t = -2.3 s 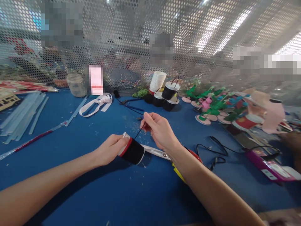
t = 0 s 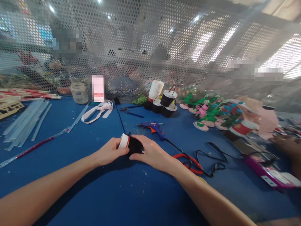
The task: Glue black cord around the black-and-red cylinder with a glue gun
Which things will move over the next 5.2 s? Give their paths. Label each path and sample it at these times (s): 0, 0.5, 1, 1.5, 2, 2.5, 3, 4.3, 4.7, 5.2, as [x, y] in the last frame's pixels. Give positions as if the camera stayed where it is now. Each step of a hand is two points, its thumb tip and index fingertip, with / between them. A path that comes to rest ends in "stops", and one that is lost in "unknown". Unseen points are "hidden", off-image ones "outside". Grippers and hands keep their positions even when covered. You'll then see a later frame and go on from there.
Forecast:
black-and-red paper cup with white rim: [131, 144] [133, 150] [132, 148] [132, 148] [132, 148] [132, 149] [131, 148] [132, 150] stops
blue hot glue gun: [154, 128] [154, 128] [154, 128] [156, 119] [158, 140] [156, 148] [156, 152] [159, 140] [158, 138] [160, 145]
black cord: [123, 127] [123, 131] [117, 133] [118, 132] stops
left hand: [129, 150]/[130, 151] [131, 154]/[126, 156] [131, 152]/[127, 156] [129, 156]/[128, 154] [131, 157]/[128, 155] [130, 156]/[125, 155] [130, 155]/[125, 154] [128, 160]/[122, 159] stops
right hand: [130, 156]/[130, 136] [125, 135]/[125, 136] [156, 121]/[155, 124] [158, 129]/[158, 123] [156, 149]/[154, 151] [159, 153]/[158, 157] [159, 157]/[159, 163] [156, 150]/[160, 156] [156, 149]/[164, 157] [158, 153]/[158, 156]

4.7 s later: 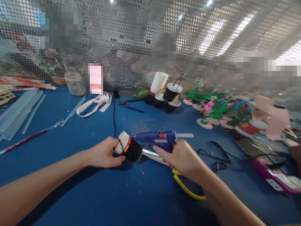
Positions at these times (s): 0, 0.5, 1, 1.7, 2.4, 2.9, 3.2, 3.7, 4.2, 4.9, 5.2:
blue hot glue gun: [158, 138] [159, 146] [153, 159] [159, 147] [160, 124] [148, 122] [151, 124] stops
black cord: [115, 129] [116, 129] [116, 129] [115, 130] [114, 129] [113, 129] [113, 129] [128, 123] [132, 122] [132, 124] [132, 125]
left hand: [123, 158]/[119, 159] [124, 157]/[119, 157] [125, 156]/[122, 155] [125, 157]/[120, 156] [124, 157]/[119, 156] [123, 157]/[119, 157] [125, 158]/[119, 157] [126, 157]/[127, 153] [126, 157]/[128, 151] [128, 163]/[127, 160] [129, 164]/[126, 162]
right hand: [155, 148]/[162, 157] [157, 153]/[157, 156] [157, 163]/[156, 168] [159, 153]/[157, 156] [157, 131]/[161, 133] [149, 122]/[154, 122] [114, 136]/[121, 141] [132, 133]/[133, 135] [138, 130]/[140, 132] [137, 132]/[140, 135] [136, 133]/[138, 137]

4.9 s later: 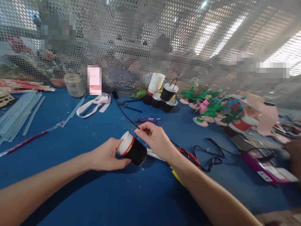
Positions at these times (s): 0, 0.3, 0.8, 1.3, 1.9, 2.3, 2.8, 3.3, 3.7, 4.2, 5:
black-and-red paper cup with white rim: [132, 149] [133, 150] [133, 150] [130, 146] [129, 147] [130, 147] [130, 147] [127, 137] [127, 141] stops
blue hot glue gun: [148, 121] [148, 121] [148, 121] [148, 121] [148, 121] [148, 121] [148, 121] [148, 121] [154, 123] [152, 134] [151, 142]
black cord: [132, 122] [132, 124] [131, 124] [128, 125] [127, 125] [127, 126] [124, 125] [121, 119] [121, 121] stops
left hand: [129, 160]/[128, 158] [130, 160]/[127, 159] [132, 162]/[128, 160] [134, 151]/[134, 150] [130, 153]/[131, 150] [130, 152]/[132, 150] [129, 149]/[132, 149] [127, 143]/[128, 142] [127, 144]/[131, 142] [126, 144]/[130, 142] [126, 148]/[127, 146]
right hand: [136, 130]/[139, 133] [135, 131]/[138, 135] [135, 131]/[137, 137] [133, 136]/[134, 137] [133, 136]/[133, 138] [134, 137]/[134, 139] [146, 122]/[146, 124] [153, 127]/[153, 122] [151, 134]/[150, 133] [147, 142]/[151, 150] [148, 151]/[153, 158]

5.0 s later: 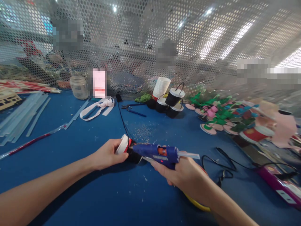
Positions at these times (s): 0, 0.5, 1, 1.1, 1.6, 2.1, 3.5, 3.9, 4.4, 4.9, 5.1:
blue hot glue gun: [158, 153] [158, 152] [160, 151] [161, 147] [161, 147] [162, 146] [161, 145] [161, 133] [151, 127] [167, 138] [167, 138]
left hand: [129, 155]/[130, 153] [128, 157]/[130, 154] [126, 158]/[130, 155] [126, 159]/[130, 155] [126, 159]/[129, 156] [125, 160]/[130, 156] [125, 159]/[129, 156] [125, 159]/[130, 156] [124, 159]/[127, 155] [125, 160]/[125, 158] [126, 160]/[127, 158]
right hand: [153, 160]/[158, 169] [154, 160]/[155, 164] [155, 157]/[159, 166] [154, 157]/[159, 165] [156, 157]/[160, 166] [156, 154]/[161, 165] [156, 153]/[162, 165] [157, 142]/[162, 144] [156, 127]/[157, 135] [127, 141]/[131, 142] [133, 140]/[136, 143]

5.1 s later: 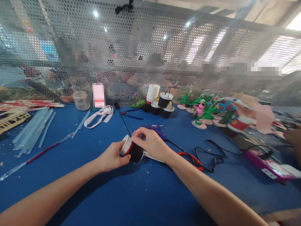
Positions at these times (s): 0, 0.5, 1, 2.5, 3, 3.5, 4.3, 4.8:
black-and-red paper cup with white rim: [133, 149] [135, 151] [135, 151] [133, 146] [136, 138] [138, 136] [148, 126] [146, 135]
black cord: [127, 129] [128, 130] [132, 130] [129, 128] [128, 122] [127, 121] [132, 117] [135, 120]
left hand: [129, 156]/[130, 154] [130, 159]/[132, 157] [133, 158]/[133, 154] [131, 155]/[134, 149] [128, 146]/[130, 133] [127, 143]/[129, 143] [131, 128]/[128, 127] [127, 133]/[124, 135]
right hand: [133, 138]/[135, 140] [133, 137]/[135, 140] [137, 137]/[138, 136] [134, 155]/[131, 139] [136, 147]/[135, 131] [136, 143]/[137, 130] [146, 133]/[150, 120] [144, 141]/[148, 128]

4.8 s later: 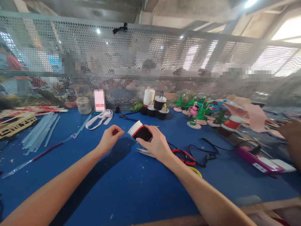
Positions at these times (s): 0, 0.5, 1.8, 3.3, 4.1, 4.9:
black-and-red paper cup with white rim: [141, 132] [141, 133] [139, 136] [136, 148] [132, 150] [127, 147]
blue hot glue gun: [151, 128] [151, 128] [151, 128] [151, 128] [148, 129] [150, 136]
black cord: [131, 119] [131, 119] [131, 121] [129, 129] [125, 129] [120, 130]
left hand: [124, 131]/[121, 133] [124, 132]/[124, 130] [122, 130]/[120, 135] [135, 136]/[133, 149] [135, 136]/[132, 148] [124, 138]/[117, 150]
right hand: [139, 138]/[142, 126] [139, 139]/[142, 127] [138, 141]/[141, 129] [138, 141]/[134, 136] [150, 127]/[150, 126] [147, 145]/[147, 145]

